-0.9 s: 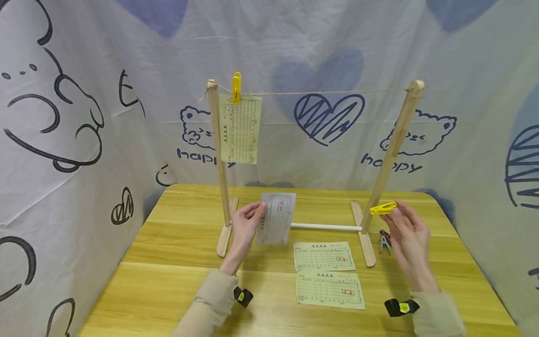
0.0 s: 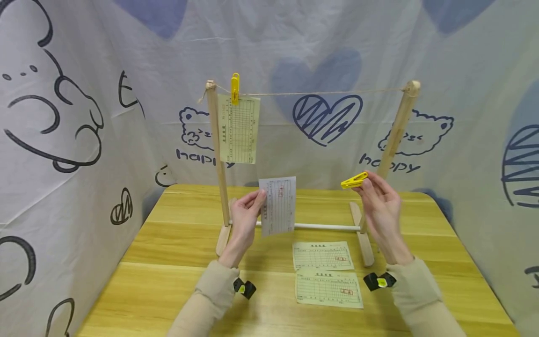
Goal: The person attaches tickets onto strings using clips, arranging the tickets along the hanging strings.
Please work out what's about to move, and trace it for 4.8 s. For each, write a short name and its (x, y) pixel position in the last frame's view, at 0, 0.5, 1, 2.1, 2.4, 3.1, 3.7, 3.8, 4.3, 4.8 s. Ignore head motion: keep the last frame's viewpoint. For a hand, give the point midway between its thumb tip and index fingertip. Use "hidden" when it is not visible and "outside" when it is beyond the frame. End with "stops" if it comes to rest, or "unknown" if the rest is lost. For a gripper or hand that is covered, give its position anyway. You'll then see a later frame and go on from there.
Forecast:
white paper ticket: (278, 206) (280, 197) (280, 188) (284, 169) (285, 160) (287, 148) (285, 144) (285, 143) (283, 140) (282, 139)
yellow clothespin: (355, 181) (340, 161) (333, 141) (305, 105) (300, 96) (288, 84) (286, 81) (286, 81) (284, 83) (282, 87)
left hand: (265, 190) (265, 181) (266, 174) (269, 152) (270, 145) (269, 131) (269, 125) (268, 124) (267, 122) (266, 119)
right hand: (357, 176) (343, 156) (334, 137) (305, 102) (299, 93) (287, 79) (283, 74) (283, 74) (281, 74) (277, 77)

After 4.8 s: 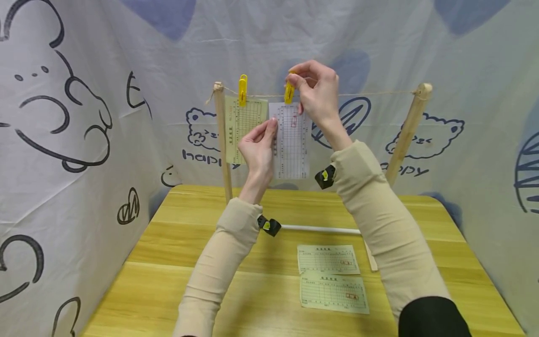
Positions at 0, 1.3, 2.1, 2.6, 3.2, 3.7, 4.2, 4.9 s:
left hand: (273, 121) (274, 119) (274, 119) (273, 119) (273, 118) (274, 120) (272, 134) (269, 144)

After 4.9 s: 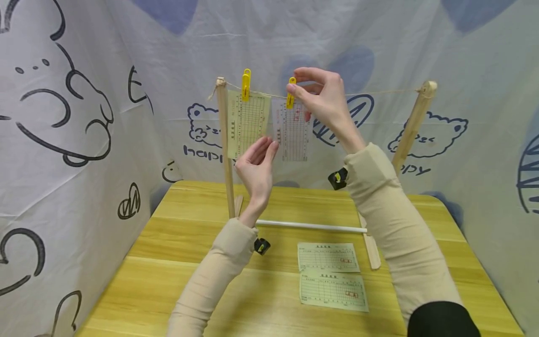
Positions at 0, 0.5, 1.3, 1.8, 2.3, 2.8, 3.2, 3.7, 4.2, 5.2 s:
left hand: (271, 141) (276, 153) (284, 178) (288, 195) (288, 208) (288, 219) (294, 227) (308, 246) (321, 263) (327, 281)
right hand: (287, 85) (293, 86) (310, 112) (321, 151) (331, 181) (335, 199) (339, 211) (353, 224) (371, 232) (386, 244)

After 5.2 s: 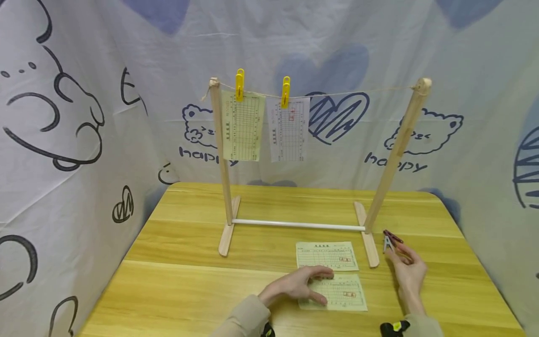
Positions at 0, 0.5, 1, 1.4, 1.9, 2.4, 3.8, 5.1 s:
pale green paper ticket: (332, 291) (323, 292) (323, 292) (323, 292) (318, 292) stops

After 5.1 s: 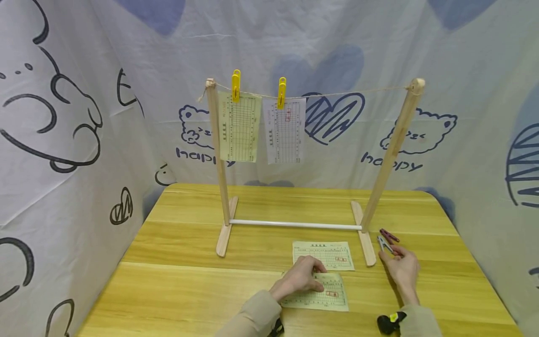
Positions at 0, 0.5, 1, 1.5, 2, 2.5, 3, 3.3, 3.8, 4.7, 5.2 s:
pale green paper ticket: (315, 291) (318, 293) (319, 289) (322, 275) (321, 261) (318, 251) (314, 244) (311, 239) (309, 228) (314, 220) (314, 212)
gray clothespin: (384, 243) (384, 244) (384, 243) (386, 242) (388, 243) (389, 241) (390, 239) (390, 237) (392, 225) (385, 198) (380, 183)
left hand: (321, 275) (320, 273) (319, 266) (316, 255) (310, 242) (305, 232) (300, 224) (297, 219) (294, 210) (295, 198) (296, 193)
right hand: (376, 246) (376, 246) (377, 245) (380, 243) (384, 244) (386, 242) (388, 239) (389, 234) (391, 221) (388, 193) (383, 178)

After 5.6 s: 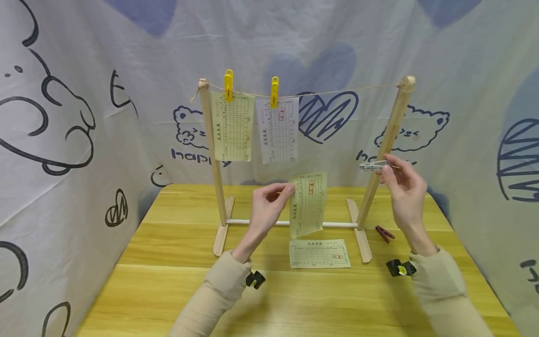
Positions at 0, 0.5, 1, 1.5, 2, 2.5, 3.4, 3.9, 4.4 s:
pale green paper ticket: (307, 204) (304, 201) (311, 189) (314, 187) (316, 186) (322, 172) (326, 152) (325, 147) (324, 143)
gray clothespin: (373, 166) (369, 156) (363, 140) (356, 126) (347, 111) (341, 97) (330, 83) (327, 80) (325, 80)
left hand: (291, 186) (290, 182) (292, 176) (295, 170) (298, 163) (301, 152) (304, 132) (303, 126) (303, 121)
right hand: (376, 163) (370, 153) (363, 139) (356, 123) (347, 107) (339, 94) (329, 78) (326, 72) (322, 70)

